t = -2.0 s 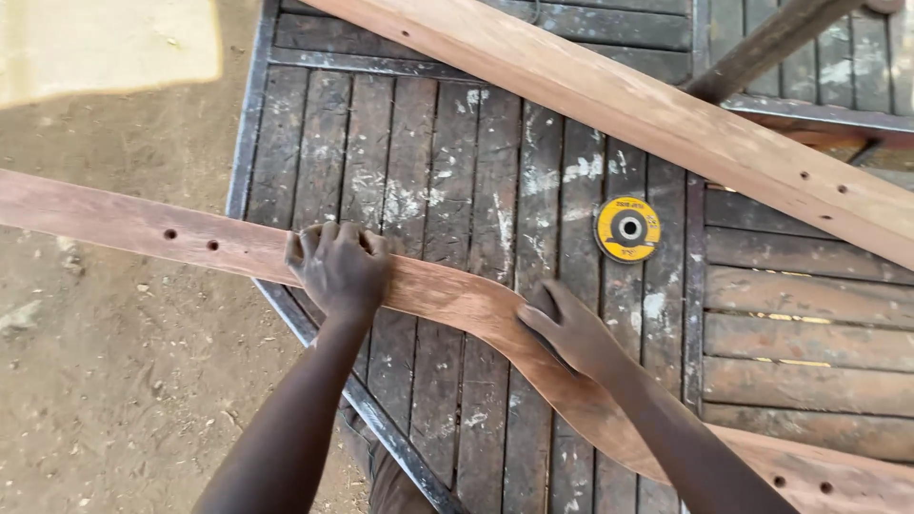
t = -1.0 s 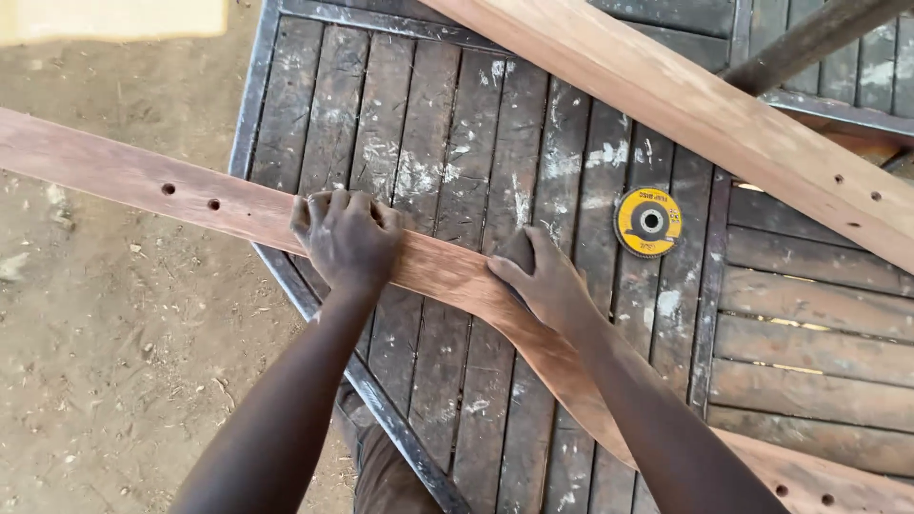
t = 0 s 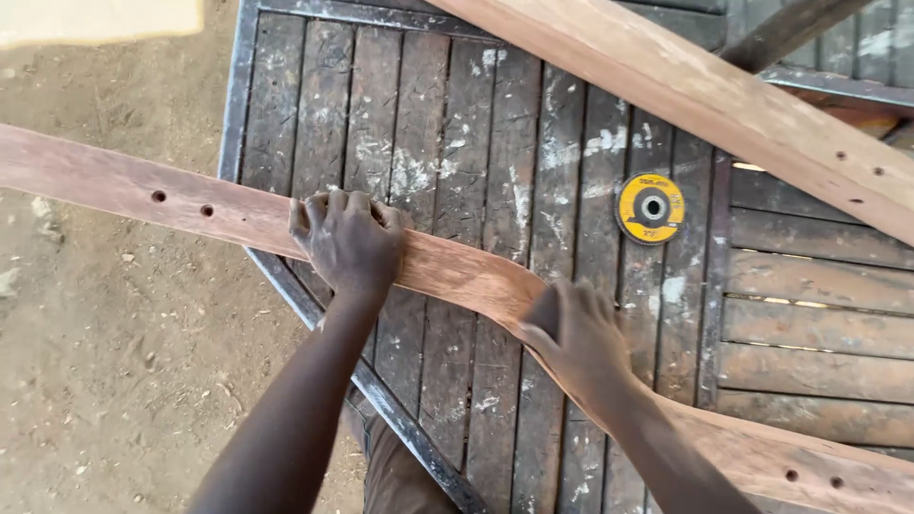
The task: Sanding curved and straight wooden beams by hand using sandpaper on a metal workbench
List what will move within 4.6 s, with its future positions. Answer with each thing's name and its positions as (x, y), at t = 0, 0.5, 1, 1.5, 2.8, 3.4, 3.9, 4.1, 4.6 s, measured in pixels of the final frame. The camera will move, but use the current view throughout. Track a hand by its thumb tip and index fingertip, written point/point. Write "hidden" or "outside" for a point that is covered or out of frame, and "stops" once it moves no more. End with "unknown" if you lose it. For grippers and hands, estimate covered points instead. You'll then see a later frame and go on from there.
curved wooden beam: (517, 297) (520, 297) (506, 308) (512, 306) (674, 389) (671, 382) (656, 378) (670, 392) (671, 386)
dark piece of sandpaper: (546, 311) (608, 347) (469, 231) (490, 276) (584, 351) (554, 337) (454, 323) (571, 356) (463, 322)
left hand: (379, 209)/(367, 213) (380, 206)/(369, 213) (378, 206)/(369, 211) (405, 297)/(408, 227) (328, 237)/(310, 251) (328, 234)/(316, 249) (326, 236)/(310, 249) stops
right hand: (517, 330)/(551, 285) (570, 350)/(605, 315) (448, 249)/(476, 196) (491, 266)/(490, 234) (603, 304)/(599, 321) (548, 312)/(564, 306) (454, 295)/(474, 299) (571, 320)/(586, 320) (473, 286)/(489, 289)

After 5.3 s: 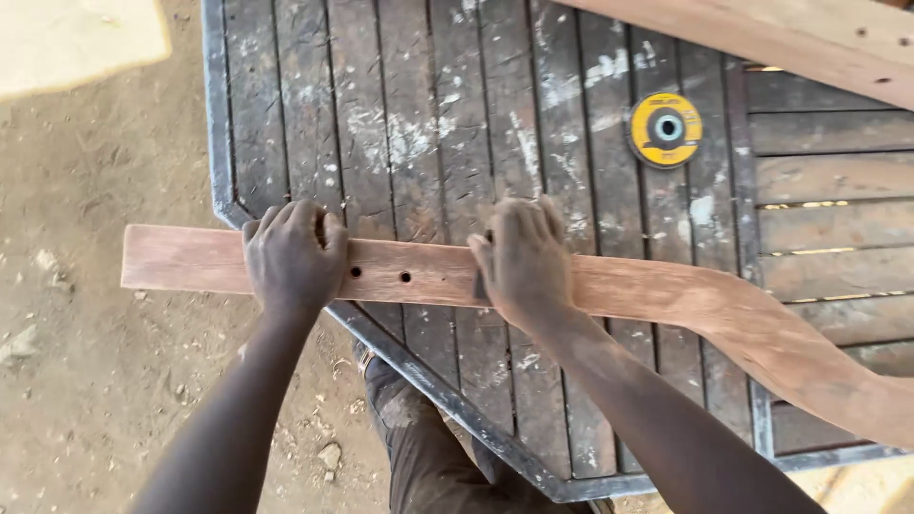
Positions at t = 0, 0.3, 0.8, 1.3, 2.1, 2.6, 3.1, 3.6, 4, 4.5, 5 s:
curved wooden beam: (717, 303) (722, 303) (726, 310) (706, 301) (631, 317) (621, 305) (668, 280) (755, 299) (662, 278) (642, 280) (637, 277)
dark piece of sandpaper: (486, 274) (635, 282) (611, 272) (390, 239) (397, 252) (322, 259) (270, 252) (675, 263) (828, 315) outside outside
left hand: (334, 221)/(322, 227) (334, 222)/(323, 229) (333, 226)/(324, 232) (325, 226)/(324, 230) (242, 220)/(235, 217) (52, 197)/(163, 198) (172, 212)/(162, 217) (442, 185)/(408, 161) (700, 292)/(671, 246) (687, 287)/(665, 272) (669, 289)/(653, 275)
right hand: (473, 238)/(495, 234) (637, 240)/(655, 240) (600, 226)/(624, 233) (381, 203)/(404, 203) (379, 235)/(407, 225) (288, 247)/(309, 236) (251, 213)/(282, 196) (690, 229)/(709, 236) (858, 280)/(868, 290) outside outside

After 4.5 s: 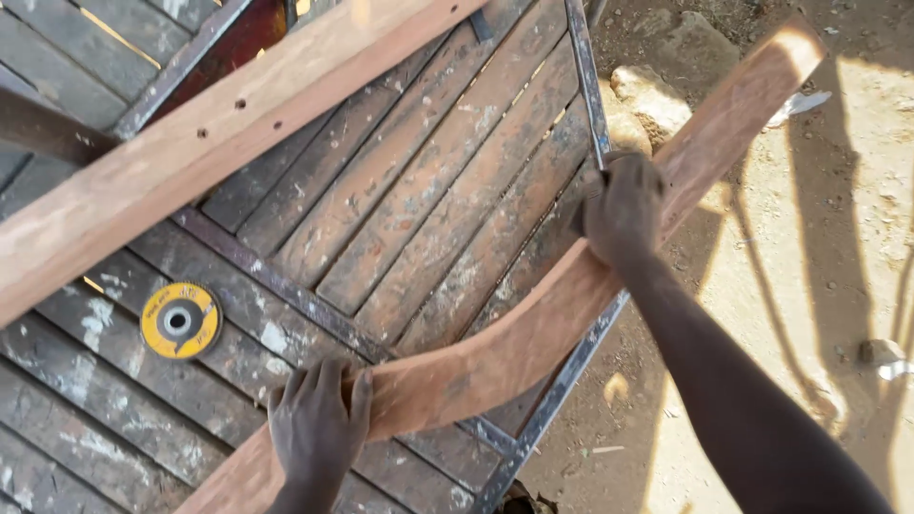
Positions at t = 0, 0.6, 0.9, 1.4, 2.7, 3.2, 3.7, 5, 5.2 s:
curved wooden beam: (321, 414) (324, 408) (316, 404) (308, 390) (309, 401) (315, 398) (318, 403) outside outside
dark piece of sandpaper: (588, 211) (640, 157) (574, 291) (479, 381) (509, 422) (567, 356) (637, 305) (425, 388) (443, 354)
left hand: (365, 376)/(349, 374) (362, 383)/(350, 378) (369, 363)/(347, 370) (362, 357)/(346, 358) (362, 359)/(346, 360) (360, 362)/(343, 365) (381, 365)/(362, 358) (218, 449)/(212, 454) (217, 450)/(210, 457)
right hand: (593, 171)/(606, 169) (650, 128)/(662, 124) (574, 259)/(590, 228) (476, 354)/(496, 350) (506, 385)/(512, 381) (577, 312)/(583, 309) (639, 270)/(658, 268) (411, 355)/(435, 347) (430, 331)/(449, 317)

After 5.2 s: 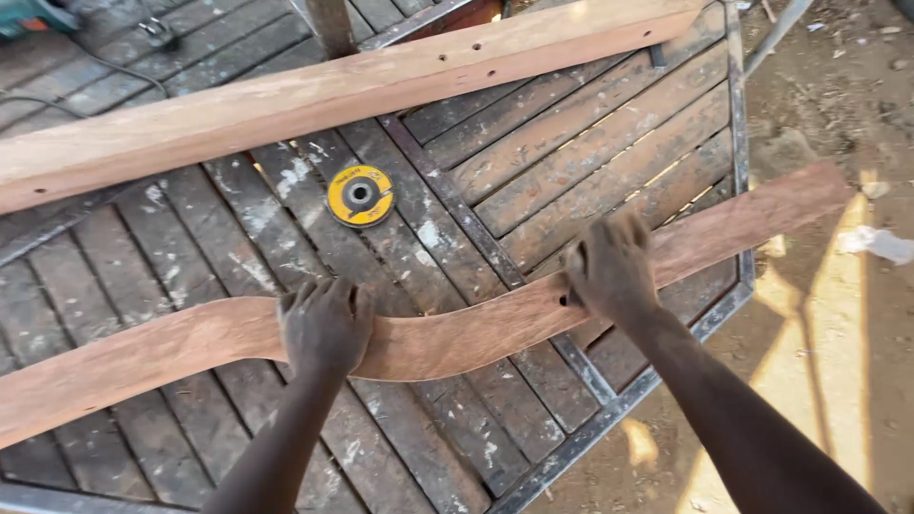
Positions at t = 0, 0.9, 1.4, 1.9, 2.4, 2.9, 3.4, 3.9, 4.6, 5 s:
curved wooden beam: (257, 328) (252, 327) (242, 329) (253, 324) (255, 323) (283, 325) (239, 346) (141, 396) (189, 373) (187, 365)
dark piece of sandpaper: (574, 278) (505, 316) (534, 318) (629, 255) (586, 281) (613, 256) (594, 288) (452, 360) (508, 337) (706, 253)
left hand: (370, 291)/(356, 301) (357, 301)/(356, 304) (355, 303)/(350, 305) (356, 300)/(352, 302) (352, 302)/(347, 303) (439, 309)/(422, 307) (491, 386)/(475, 326) (398, 373)/(377, 375) (450, 313)/(442, 324) (446, 315)/(438, 323)
right hand: (571, 254)/(589, 247) (430, 309)/(445, 298) (535, 272)/(543, 281) (609, 231)/(625, 221) (576, 242)/(590, 245) (609, 225)/(628, 229) (595, 250)/(610, 257) (441, 334)/(459, 331) (495, 325)/(511, 316) (717, 222)/(733, 228)

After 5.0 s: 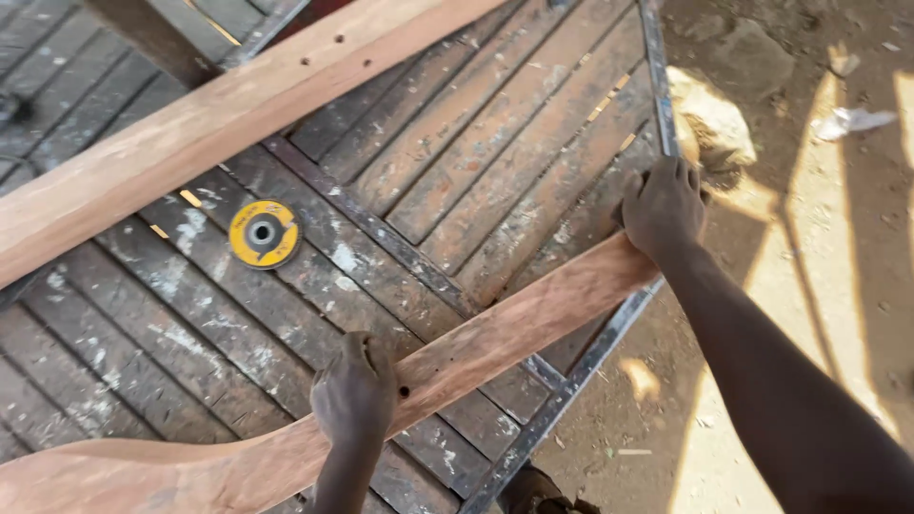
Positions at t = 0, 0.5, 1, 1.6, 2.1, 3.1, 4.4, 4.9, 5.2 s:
curved wooden beam: (93, 474) (95, 480) (94, 479) (115, 482) (102, 480) (102, 488) outside outside outside
dark piece of sandpaper: (628, 208) (595, 229) (546, 259) (609, 232) (475, 356) (661, 236) (552, 288) (529, 312) (568, 250)
left hand: (368, 339)/(368, 345) (368, 343)/(366, 348) (367, 343)/(363, 347) (369, 342)/(366, 346) (377, 345)/(369, 350) (381, 349)/(372, 356) (385, 347)/(372, 350) (299, 494)/(272, 436) (326, 493)/(298, 444)
right hand: (632, 175)/(652, 175) (585, 210)/(603, 213) (568, 238)/(567, 233) (619, 201)/(627, 195) (471, 313)/(491, 306) (690, 203)/(696, 206) (558, 249)/(580, 250) (535, 276)/(547, 263) (566, 212)/(586, 214)

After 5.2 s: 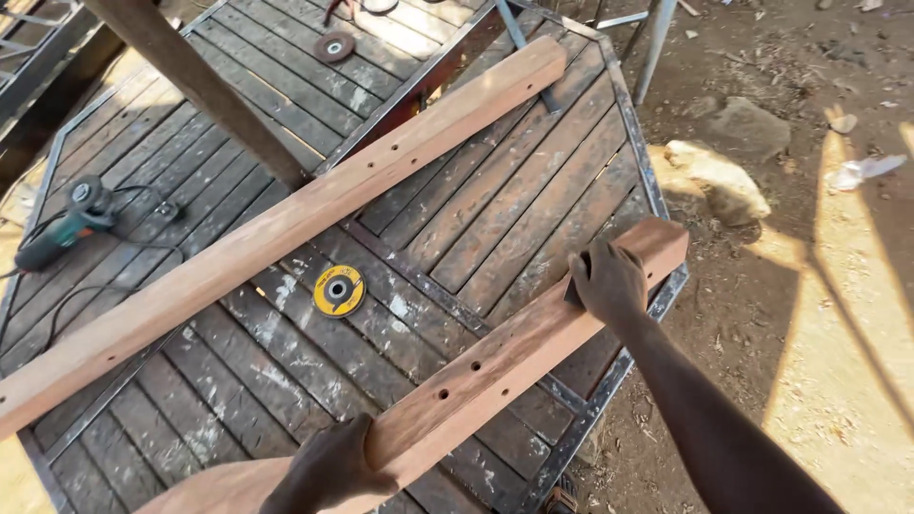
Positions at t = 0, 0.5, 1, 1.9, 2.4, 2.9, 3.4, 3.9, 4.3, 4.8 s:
curved wooden beam: (228, 493) (252, 420) (281, 406) (288, 402) (273, 416) (270, 422) (275, 417) (251, 433) (248, 436) (242, 434)
dark piece of sandpaper: (577, 288) (546, 214) (551, 216) (550, 215) (552, 217) (359, 358) (418, 343) (473, 287) (407, 347) (342, 381)
left hand: (391, 489)/(368, 450) (362, 353)/(353, 349) (353, 340)/(343, 351) (434, 351)/(400, 313) (306, 346)/(312, 367) (300, 345)/(306, 364) (300, 344)/(307, 363) (276, 370)/(283, 383) (271, 370)/(277, 382) (263, 373)/(271, 381)
right hand: (572, 258)/(589, 259) (548, 184)/(561, 193) (542, 191)/(562, 196) (546, 192)/(562, 195) (547, 186)/(565, 194) (343, 328)/(359, 313) (398, 305)/(411, 295) (452, 252)/(474, 259) (399, 322)/(403, 300) (322, 356)/(335, 339)

